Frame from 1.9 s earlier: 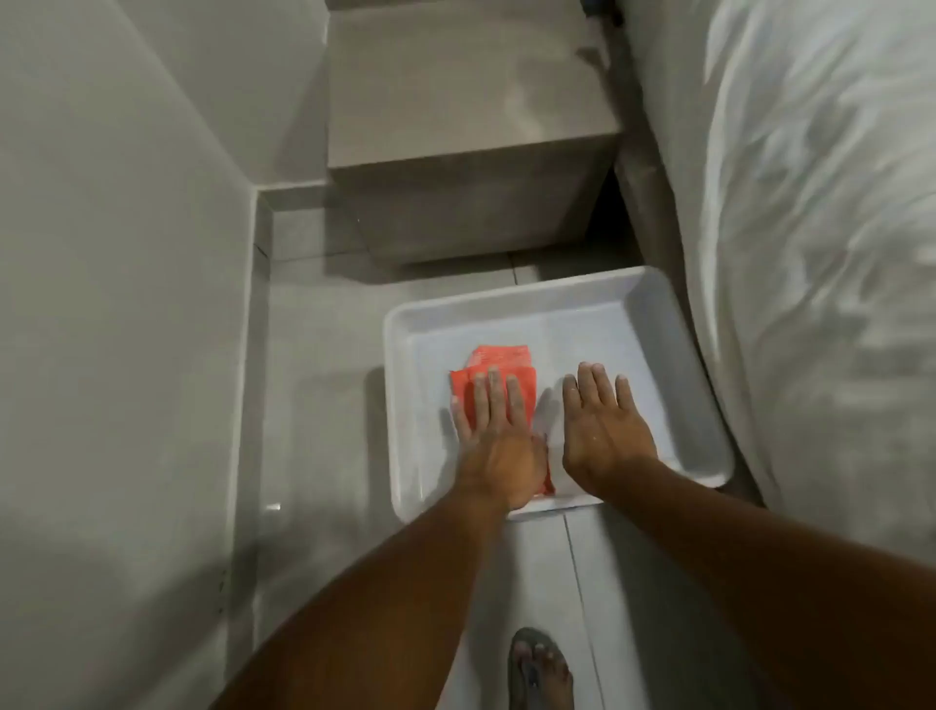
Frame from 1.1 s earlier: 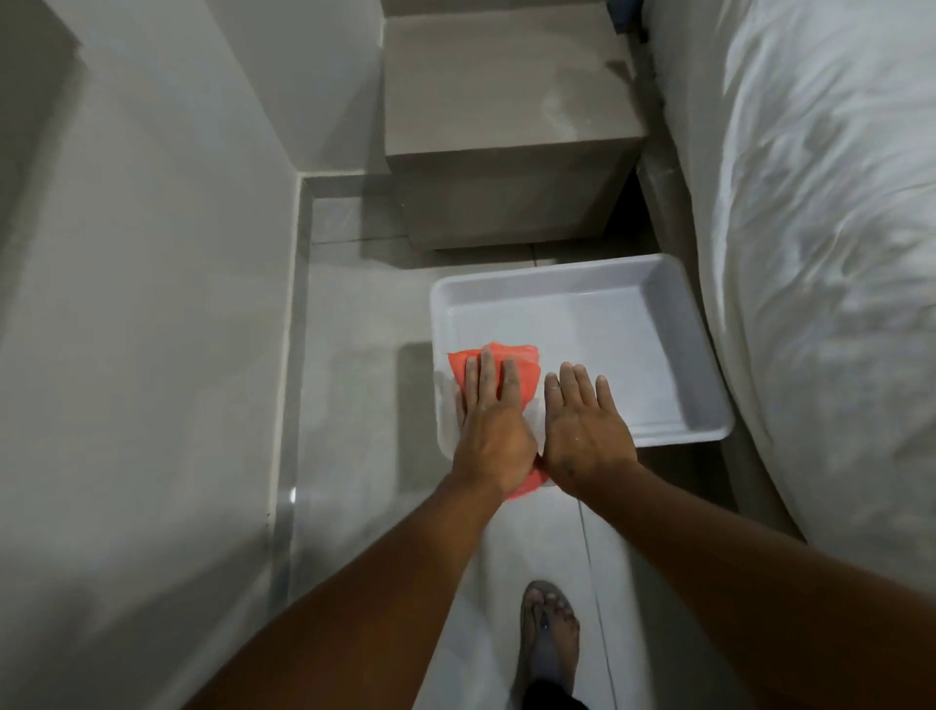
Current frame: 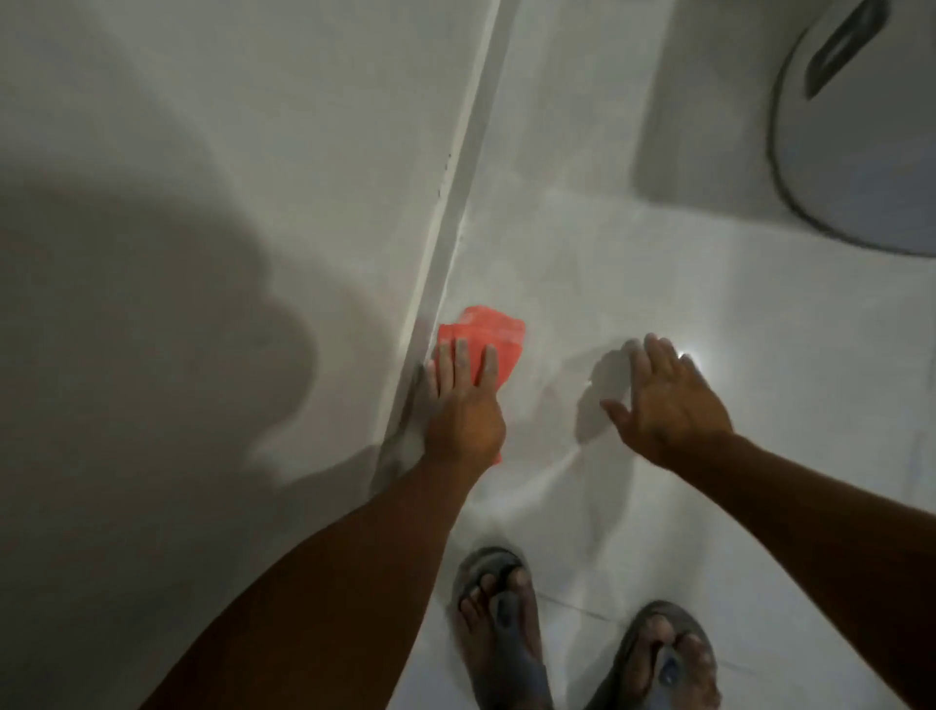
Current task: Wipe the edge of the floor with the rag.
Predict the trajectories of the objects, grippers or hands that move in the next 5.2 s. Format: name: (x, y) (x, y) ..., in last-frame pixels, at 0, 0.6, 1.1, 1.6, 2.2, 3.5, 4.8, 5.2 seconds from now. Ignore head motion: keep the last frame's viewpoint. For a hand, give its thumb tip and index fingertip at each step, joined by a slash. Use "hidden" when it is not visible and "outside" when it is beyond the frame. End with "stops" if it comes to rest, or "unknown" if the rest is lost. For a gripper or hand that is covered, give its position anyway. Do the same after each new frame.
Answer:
red-orange rag: (478, 372) (459, 373) (464, 355) (507, 187) (508, 183) (527, 103) (531, 77) (472, 303)
left hand: (492, 409)/(490, 347) (477, 399)/(452, 359) (483, 379)/(459, 342) (521, 205)/(502, 165) (522, 197)/(514, 153) (545, 126)/(543, 72) (541, 95)/(531, 43) (491, 324)/(474, 287)
right hand: (605, 396)/(638, 344) (579, 352)/(605, 295) stops

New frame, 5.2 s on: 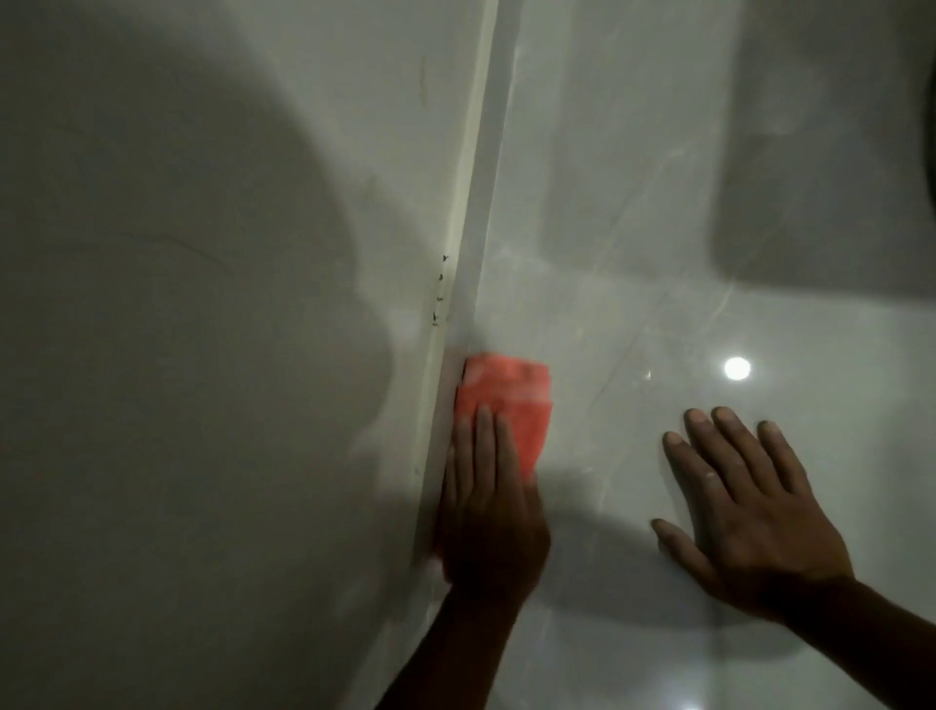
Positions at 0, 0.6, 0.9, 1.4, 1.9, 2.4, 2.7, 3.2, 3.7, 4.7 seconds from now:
red-orange rag: (497, 447) (516, 314) (526, 248) (475, 628) (520, 335) (486, 563) (530, 264) (535, 221) (510, 418) (486, 512)

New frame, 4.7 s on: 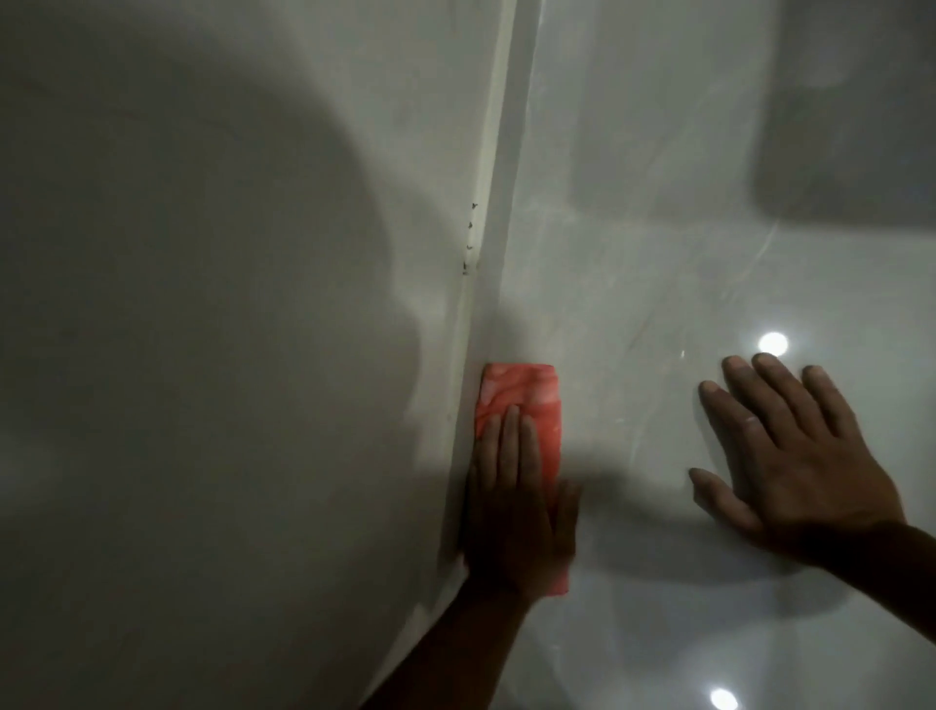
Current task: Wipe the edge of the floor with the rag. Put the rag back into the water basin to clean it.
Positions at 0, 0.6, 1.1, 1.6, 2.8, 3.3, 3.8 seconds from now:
red-orange rag: (518, 461) (577, 86) (519, 469) (562, 171) (563, 488) hidden hidden
left hand: (570, 481)/(522, 418) (588, 90)/(561, 37) (543, 485)/(524, 436) (571, 184)/(554, 133) (549, 511)/(542, 432) unknown
right hand: (697, 468)/(720, 381) (698, 465)/(718, 381) (697, 463)/(721, 378) (696, 466)/(717, 379) (787, 481)/(787, 378) unknown

